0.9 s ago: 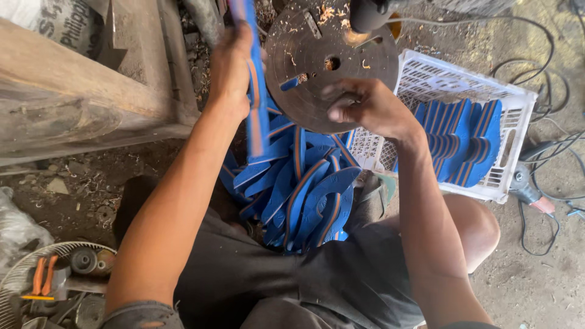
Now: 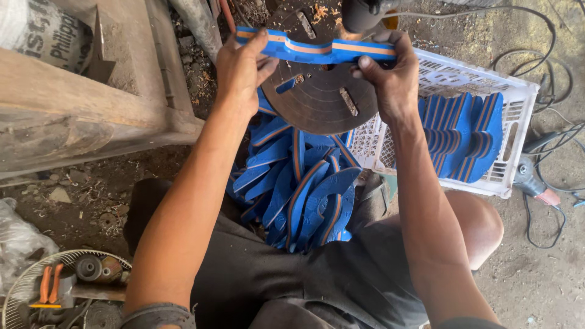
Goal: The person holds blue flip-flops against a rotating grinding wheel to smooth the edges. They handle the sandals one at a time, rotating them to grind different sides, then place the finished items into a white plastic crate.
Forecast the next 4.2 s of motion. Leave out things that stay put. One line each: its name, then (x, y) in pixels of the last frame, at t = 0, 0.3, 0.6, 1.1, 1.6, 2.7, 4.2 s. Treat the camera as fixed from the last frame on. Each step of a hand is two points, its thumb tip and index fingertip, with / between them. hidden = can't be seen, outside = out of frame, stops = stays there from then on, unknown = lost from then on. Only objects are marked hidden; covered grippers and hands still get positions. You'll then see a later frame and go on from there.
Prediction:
blue foam sandal sole with orange stripe: (315, 49) (318, 46) (321, 44) (322, 43) (321, 44) (323, 43) (291, 45)
left hand: (263, 32)/(259, 33) (262, 26)/(261, 24) (265, 25)/(264, 22) (265, 24)/(267, 21) (262, 24)/(262, 17) (261, 18)/(262, 16) (244, 22)/(227, 16)
right hand: (360, 57)/(375, 42) (361, 52)/(375, 38) (366, 49)/(379, 37) (368, 48)/(382, 38) (367, 48)/(381, 40) (369, 46)/(381, 39) (345, 55)/(360, 31)

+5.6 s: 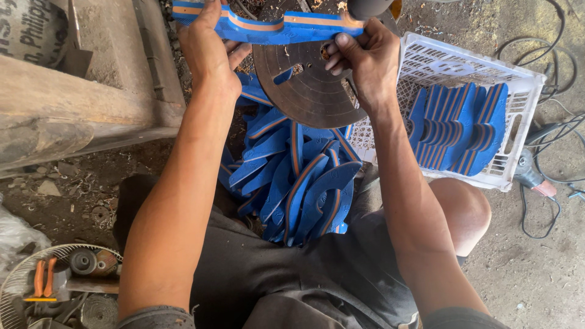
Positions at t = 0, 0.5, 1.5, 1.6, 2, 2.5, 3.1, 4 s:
blue foam sandal sole with orange stripe: (270, 28) (269, 27) (270, 23) (270, 22) (267, 25) (272, 63) (278, 85) (299, 142)
left hand: outside/(218, 3) (208, 1)/(201, 7) outside/(199, 1) outside/(201, 2) outside (242, 40)/(213, 10) (261, 66)/(226, 31) (310, 105)/(282, 70)
right hand: (340, 34)/(339, 28) (341, 32)/(340, 31) (343, 30)/(342, 28) (343, 30)/(343, 26) (340, 36)/(339, 28) (315, 96)/(327, 80) (322, 121)/(323, 105) (357, 133)/(348, 113)

